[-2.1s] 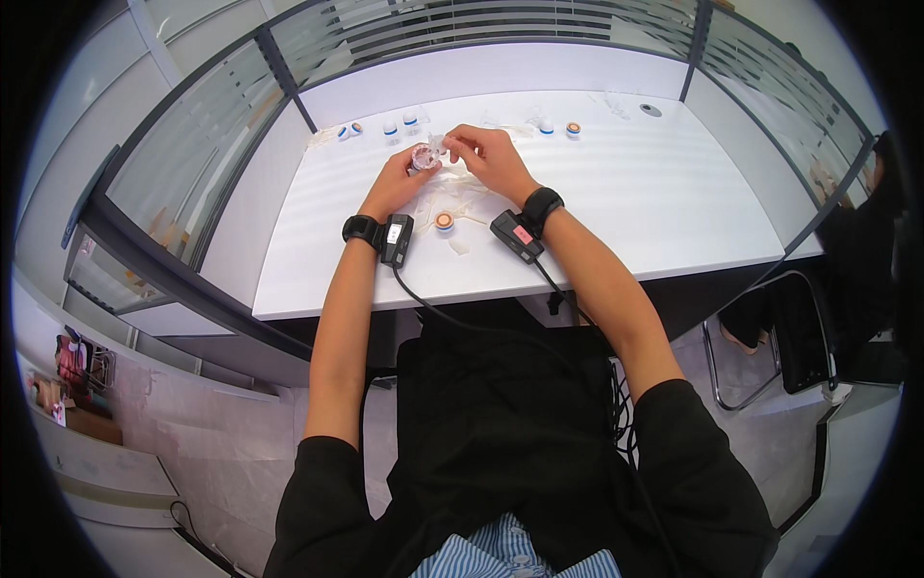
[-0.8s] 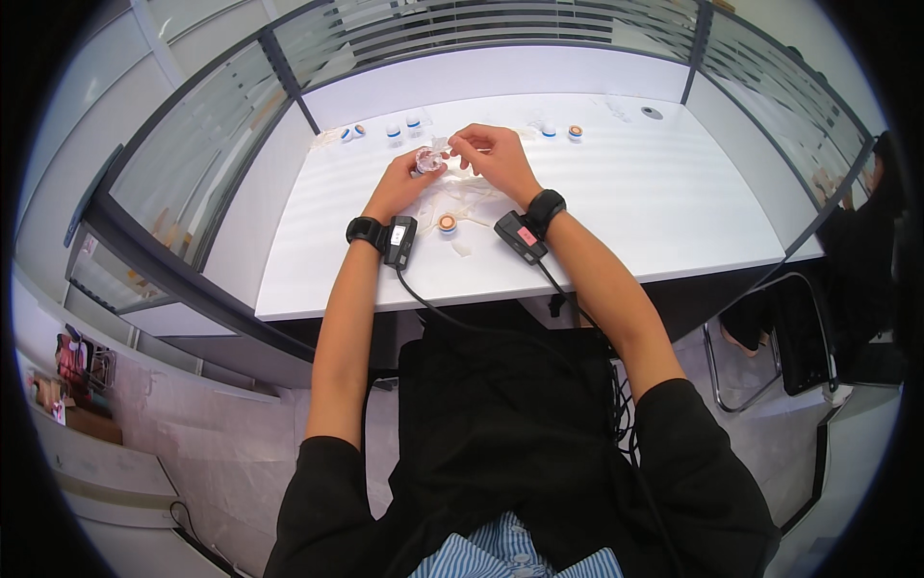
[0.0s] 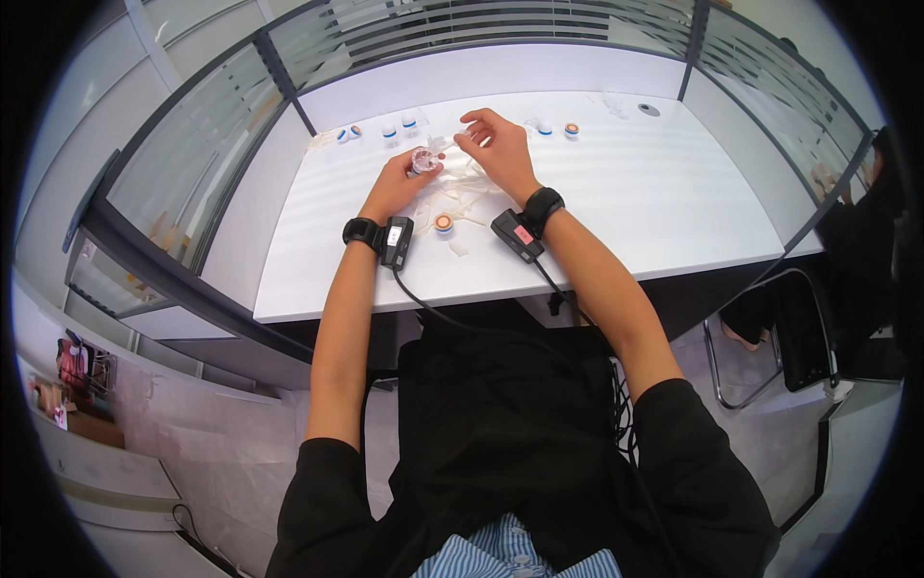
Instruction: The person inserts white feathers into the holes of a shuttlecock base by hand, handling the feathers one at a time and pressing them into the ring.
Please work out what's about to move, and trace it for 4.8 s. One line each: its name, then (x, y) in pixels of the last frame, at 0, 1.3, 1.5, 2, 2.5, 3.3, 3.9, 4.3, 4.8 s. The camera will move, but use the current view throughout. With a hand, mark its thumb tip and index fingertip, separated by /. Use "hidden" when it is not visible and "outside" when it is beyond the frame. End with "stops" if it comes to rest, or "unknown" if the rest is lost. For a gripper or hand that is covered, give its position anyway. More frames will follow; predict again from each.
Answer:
partly assembled shuttlecock with white ring: (424, 160) (426, 160) (426, 161) (426, 163) (428, 162) (439, 171) (451, 187) (433, 183) (433, 183)
white feather: (455, 140) (453, 140) (454, 139) (455, 142) (456, 142) (462, 144) (469, 154) (458, 150) (457, 149)
left hand: (442, 169)/(445, 160) (444, 170)/(445, 161) (444, 171)/(446, 160) (444, 173)/(444, 161) (443, 172)/(442, 162) (450, 188)/(441, 162) (466, 199)/(450, 170) (447, 188)/(427, 145) (467, 413)/(466, 404)
right hand: (459, 138)/(464, 122) (454, 143)/(457, 130) (452, 143)/(455, 131) (454, 146)/(455, 136) (455, 146)/(456, 140) (454, 149)/(460, 139) (463, 157)/(469, 148) (450, 155)/(457, 144) (449, 154)/(453, 143)

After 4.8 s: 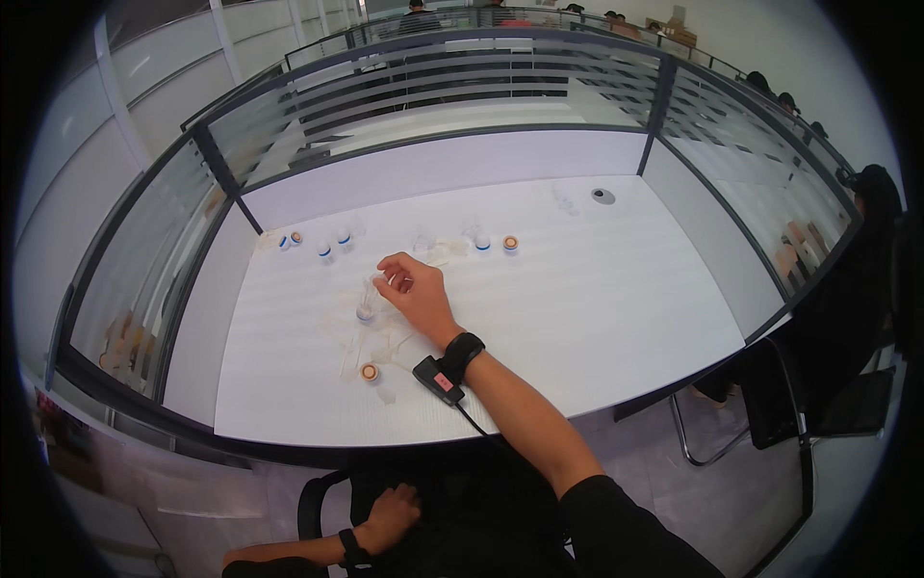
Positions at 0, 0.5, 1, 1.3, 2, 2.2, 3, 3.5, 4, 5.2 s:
partly assembled shuttlecock with white ring: (365, 306) (365, 306) (365, 306) (365, 306) (365, 306) (365, 306) (365, 306) (377, 306) (383, 272) (366, 243)
white feather: (384, 276) (380, 277) (385, 275) (386, 279) (384, 281) (390, 281) (384, 280) (398, 277) (388, 236) (371, 215)
left hand: (414, 512)/(413, 504) (426, 540)/(429, 535) (414, 530)/(414, 524) (413, 535)/(411, 533) (411, 502)/(416, 489) (420, 487)/(425, 472) (435, 481)/(446, 470) (368, 378)/(372, 360) (383, 282)/(378, 263) (366, 259)/(369, 246)
right hand: (376, 282)/(380, 269) (377, 282)/(379, 271) (381, 283)/(381, 271) (379, 284)/(378, 275) (380, 284)/(379, 275) (382, 283)/(381, 275) (383, 283)/(387, 272) (398, 275)/(405, 272) (379, 238)/(387, 239) (367, 216)/(374, 218)

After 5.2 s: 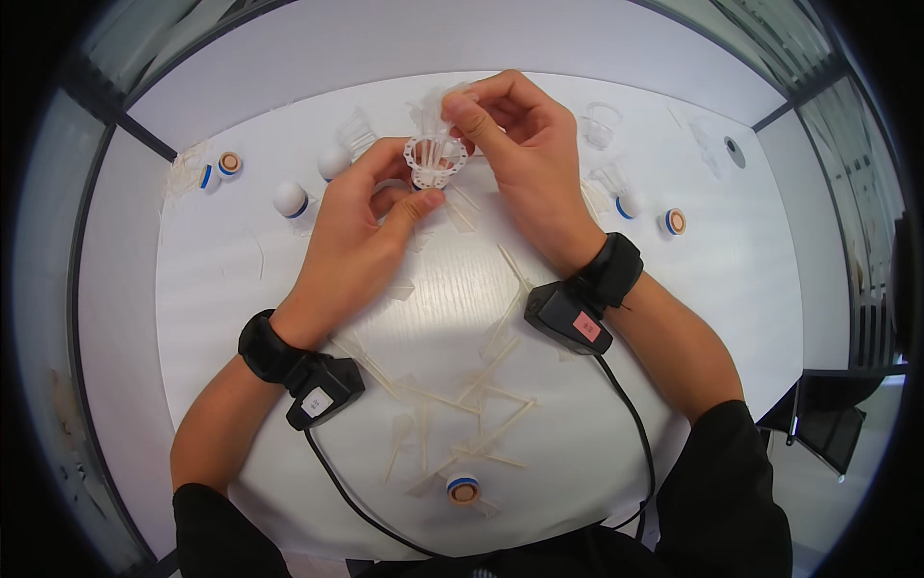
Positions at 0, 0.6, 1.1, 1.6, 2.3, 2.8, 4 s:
partly assembled shuttlecock with white ring: (433, 159) (431, 152) (439, 140) (447, 127) (478, 161) (474, 150) (473, 151)
left hand: (436, 194)/(434, 160) (414, 177)/(415, 139) (446, 164)/(429, 129) (465, 180)/(461, 144) (491, 199)/(483, 173) (490, 192)/(483, 161) (490, 191)/(485, 164)
right hand: (449, 103)/(456, 106) (422, 109)/(426, 111) (450, 93)/(451, 101) (459, 88)/(466, 123) (478, 90)/(478, 132) (494, 73)/(480, 136) (483, 83)/(469, 130)

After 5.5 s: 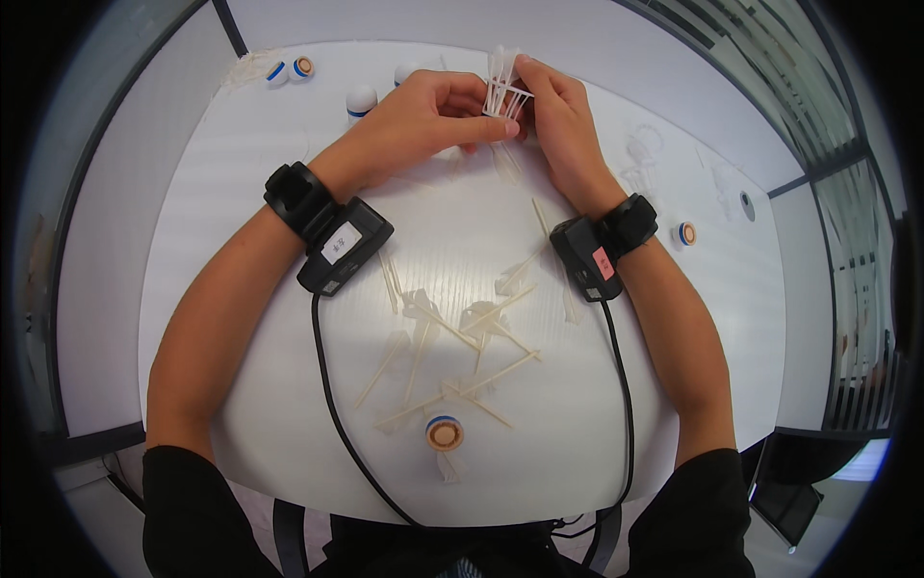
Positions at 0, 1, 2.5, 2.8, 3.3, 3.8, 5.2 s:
partly assembled shuttlecock with white ring: (505, 95) (475, 49) (458, 43) (460, 25) (453, 44) (455, 46) (465, 53)
cork base with blue band: (443, 432) (443, 432) (443, 432) (443, 432) (655, 346) (657, 298) (657, 298)
pile of loose white feathers: (450, 338) (450, 338) (450, 338) (450, 338) (450, 338) (452, 339) (481, 197)
left hand: (509, 131)/(511, 119) (479, 64)/(491, 75) (463, 44)/(471, 62) (464, 44)/(465, 67) (462, 49)/(463, 69) (465, 50)/(465, 70) (467, 63)/(472, 78)
right hand: (526, 59)/(509, 98) (546, 60)/(522, 79) (616, 273)/(609, 249) (451, 420)/(463, 380) (623, 364)/(643, 323) (496, 315)/(405, 360) (534, 117)/(520, 111)

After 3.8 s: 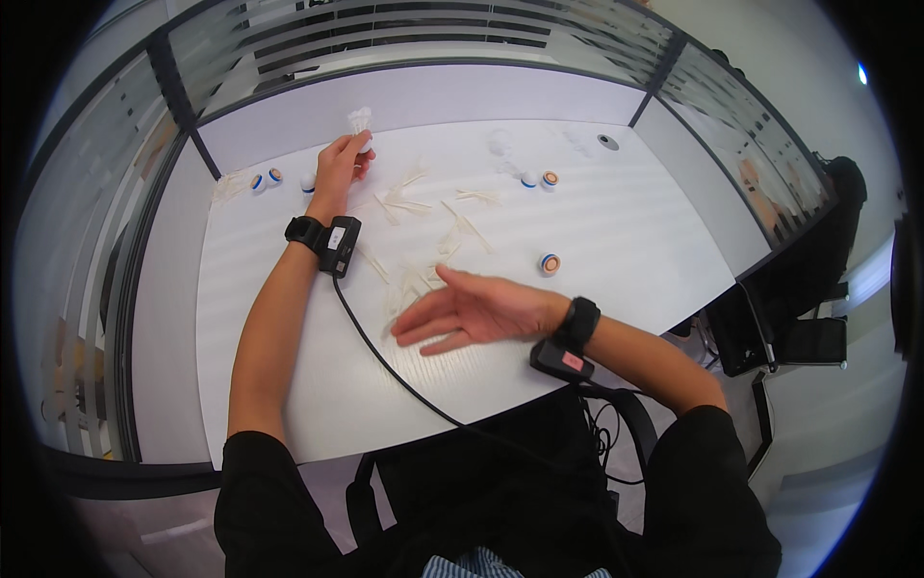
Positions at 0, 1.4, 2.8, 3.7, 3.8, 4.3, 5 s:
partly assembled shuttlecock with white ring: (361, 131) (368, 134) (372, 137) (375, 146) (391, 164) (398, 207) (412, 213)
white feather: hidden hidden hidden (427, 169) (419, 173) (428, 198) (439, 199)
pile of loose white feathers: (419, 282) (405, 201) stops
left hand: (368, 132)/(372, 144) (372, 139)/(377, 148) (373, 143)/(379, 151) (385, 167)/(403, 173) (395, 183)/(414, 190) (398, 213)/(414, 220) (412, 228)/(427, 230)
right hand: (435, 253)/(398, 314) (420, 154)/(412, 155) (404, 172)/(406, 171) (439, 170)/(425, 169) (437, 176)/(421, 176) (424, 198)/(414, 194) (430, 207)/(421, 206)

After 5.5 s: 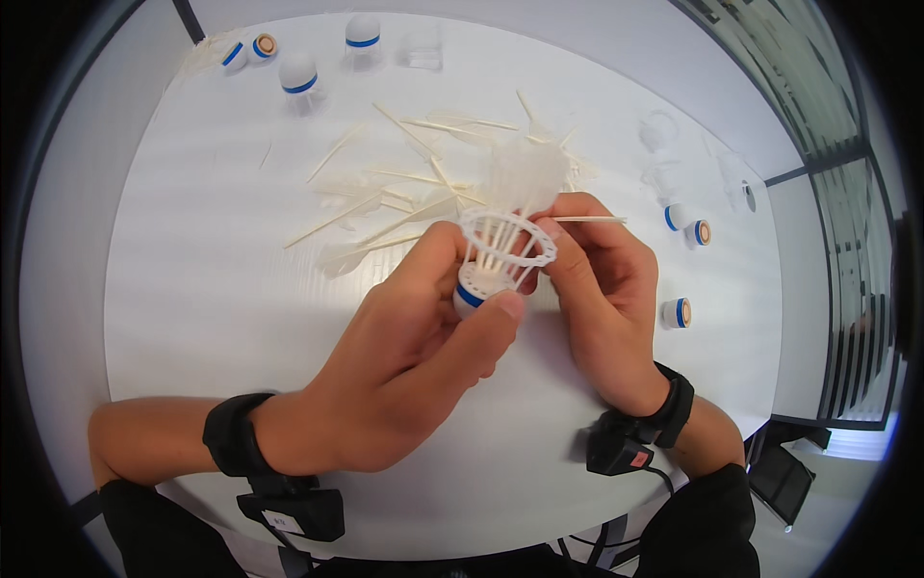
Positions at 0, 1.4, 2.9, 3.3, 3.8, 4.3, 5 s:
partly assembled shuttlecock with white ring: (502, 249) (462, 247) (474, 249) (472, 246) (467, 244) (470, 257) (482, 266)
white feather: (570, 218) (590, 366) (572, 272) (538, 253) (572, 230) (573, 236) (554, 275)
left hand: (499, 306)/(516, 284) (471, 305)/(488, 252) (486, 298)/(491, 246) (486, 286)/(503, 266) (499, 292)/(503, 257) (497, 307)/(499, 267) (492, 309)/(504, 281)
right hand: (548, 234)/(524, 217) (505, 351)/(527, 347) (569, 301)/(524, 281) (550, 270)/(532, 209) (567, 231)/(520, 212) (551, 245)/(537, 226) (521, 305)/(527, 267)

